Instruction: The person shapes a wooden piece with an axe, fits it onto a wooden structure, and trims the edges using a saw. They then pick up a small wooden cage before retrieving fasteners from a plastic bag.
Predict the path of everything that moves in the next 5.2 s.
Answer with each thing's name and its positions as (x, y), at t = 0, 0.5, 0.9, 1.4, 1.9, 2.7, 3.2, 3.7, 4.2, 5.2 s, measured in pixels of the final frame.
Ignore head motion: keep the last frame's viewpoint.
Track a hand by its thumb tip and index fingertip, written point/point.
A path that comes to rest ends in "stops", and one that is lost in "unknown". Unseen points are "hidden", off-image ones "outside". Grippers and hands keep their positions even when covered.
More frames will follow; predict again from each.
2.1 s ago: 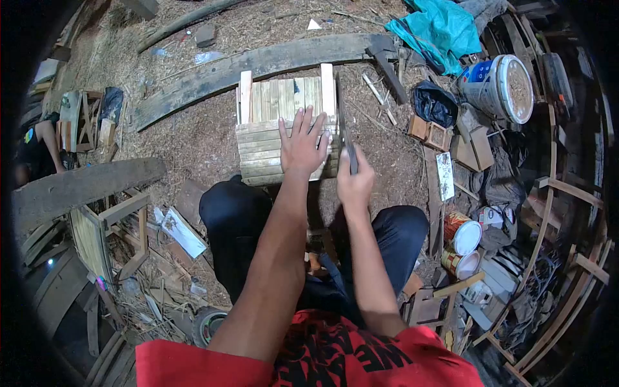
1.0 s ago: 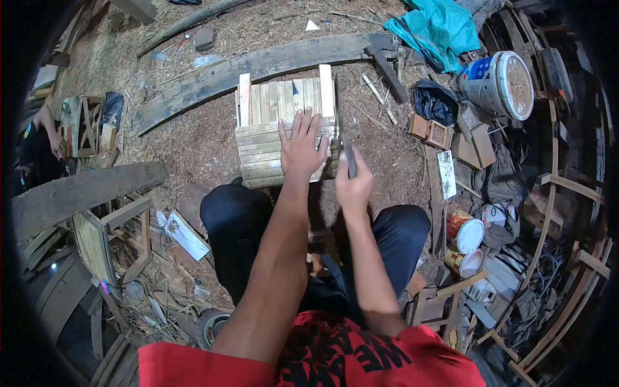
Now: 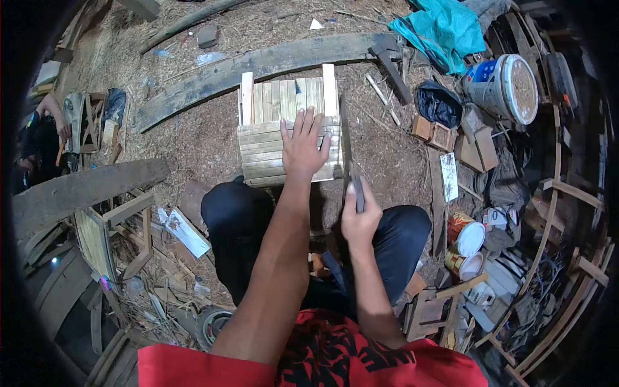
hand saw with dark handle: (350, 160) (345, 134) (346, 135) (348, 169) (346, 159) (346, 139) (346, 169) (350, 163) (346, 137) (347, 157)
right hand: (351, 188)/(357, 176) (346, 164)/(352, 152) (348, 157)/(350, 150) (350, 195)/(355, 180) (341, 191)/(357, 171) (341, 165)/(343, 181) (339, 197)/(339, 208) (349, 193)/(349, 207) (341, 173)/(344, 185) (344, 189)/(345, 201)

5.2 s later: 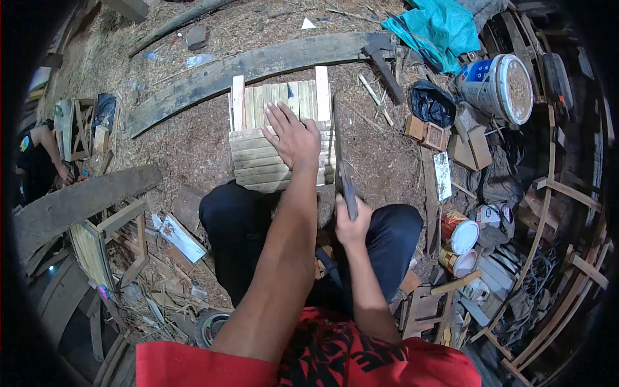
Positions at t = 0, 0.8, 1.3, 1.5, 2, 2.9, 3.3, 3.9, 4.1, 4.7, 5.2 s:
hand saw with dark handle: (341, 164) (340, 145) (341, 155) (340, 155) (341, 141) (336, 172) (349, 168) (337, 185) (342, 176) (343, 173) (343, 182)
right hand: (339, 197)/(339, 208) (337, 174)/(340, 186) (338, 187)/(341, 198) (338, 183)/(340, 196) (339, 174)/(341, 186) (331, 203)/(334, 216) (349, 198)/(349, 208) (329, 219)/(332, 227) (339, 204)/(342, 215) (338, 207)/(340, 218) (341, 214)/(343, 225)

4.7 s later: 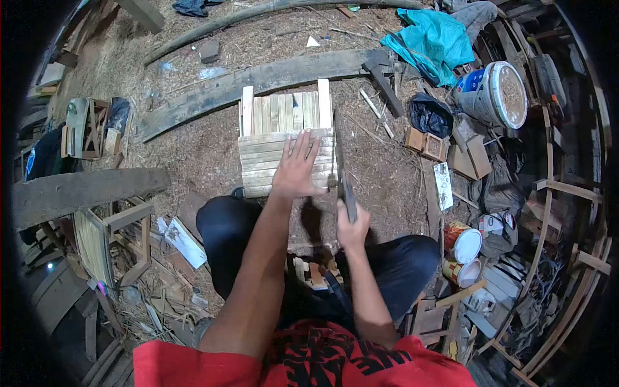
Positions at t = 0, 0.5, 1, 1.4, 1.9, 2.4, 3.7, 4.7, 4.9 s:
hand saw with dark handle: (343, 172) (344, 180) (341, 183) (343, 181) (340, 148) (341, 143) (341, 182) (341, 148) (341, 178)
left hand: (322, 188)/(317, 137) (322, 132)/(315, 120) (323, 130)/(316, 127) (324, 131)/(316, 128) (323, 131)/(316, 129) (320, 128)/(316, 126) (322, 131)/(315, 121) stops
right hand: (339, 204)/(341, 215) (342, 211)/(344, 223) (337, 208)/(339, 219) (339, 204)/(341, 214) (336, 174)/(337, 185) (337, 168)/(338, 179) (335, 211)/(337, 220) (339, 176)/(340, 187) (337, 209)/(338, 217)

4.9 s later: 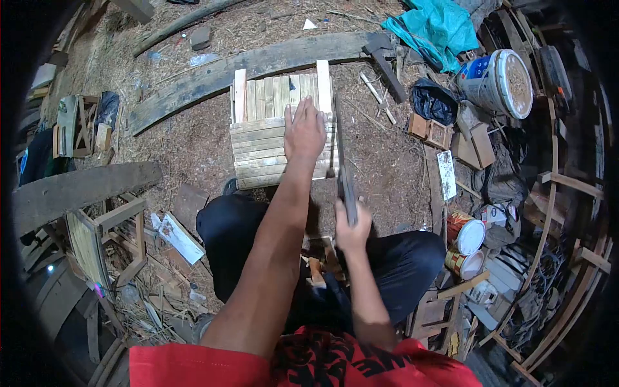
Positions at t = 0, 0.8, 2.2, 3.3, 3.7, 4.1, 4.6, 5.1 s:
hand saw with dark handle: (343, 167) (368, 139) (342, 134) (344, 157) (343, 142) (343, 139) (341, 132) (343, 168)
right hand: (339, 202)/(340, 211) (364, 164)/(360, 178) (338, 160)/(340, 174) (340, 187)/(343, 201) (340, 175)/(342, 188) (340, 166)/(341, 177) (339, 164)/(339, 176) (337, 203)/(340, 215)

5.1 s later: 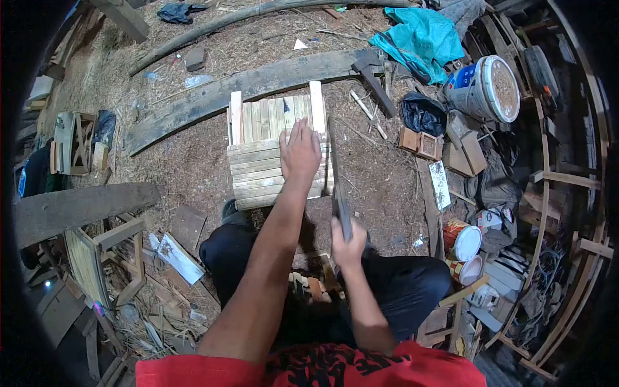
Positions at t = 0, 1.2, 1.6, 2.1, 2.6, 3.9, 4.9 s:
hand saw with dark handle: (339, 186) (339, 177) (339, 181) (341, 188) (336, 156) (353, 171) (337, 161)
right hand: (334, 219)/(337, 230) (336, 208)/(338, 220) (336, 212)/(336, 222) (337, 216)/(338, 226) (335, 185)/(338, 197) (351, 204)/(354, 219) (334, 196)/(335, 207)

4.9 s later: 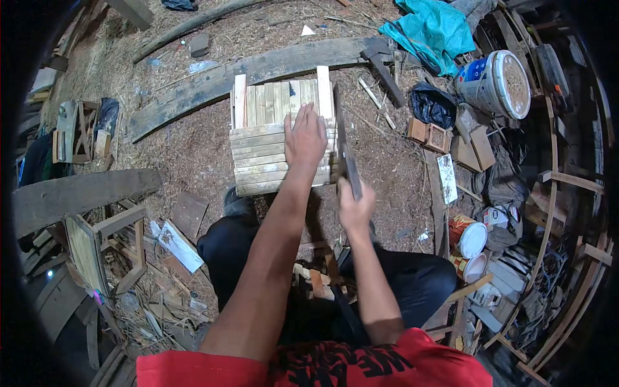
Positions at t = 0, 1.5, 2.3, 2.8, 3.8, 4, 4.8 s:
hand saw with dark handle: (344, 147) (344, 133) (344, 132) (345, 176) (341, 127) (363, 151) (387, 131)
slatted wooden structure: (282, 134) (281, 133) (282, 133) (283, 135) (281, 133) (302, 136) (297, 136)
left hand: (319, 120)/(314, 110) (319, 117)/(312, 106) (320, 121)/(313, 109) (321, 120)/(314, 110) (318, 120)/(312, 109) (341, 141)/(337, 127) (322, 127)/(315, 111)
right hand: (340, 184)/(341, 196) (341, 161)/(342, 173) (342, 161)/(343, 173) (341, 209)/(342, 217) (339, 153)/(340, 166) (356, 172)/(352, 179) (372, 149)/(376, 158)

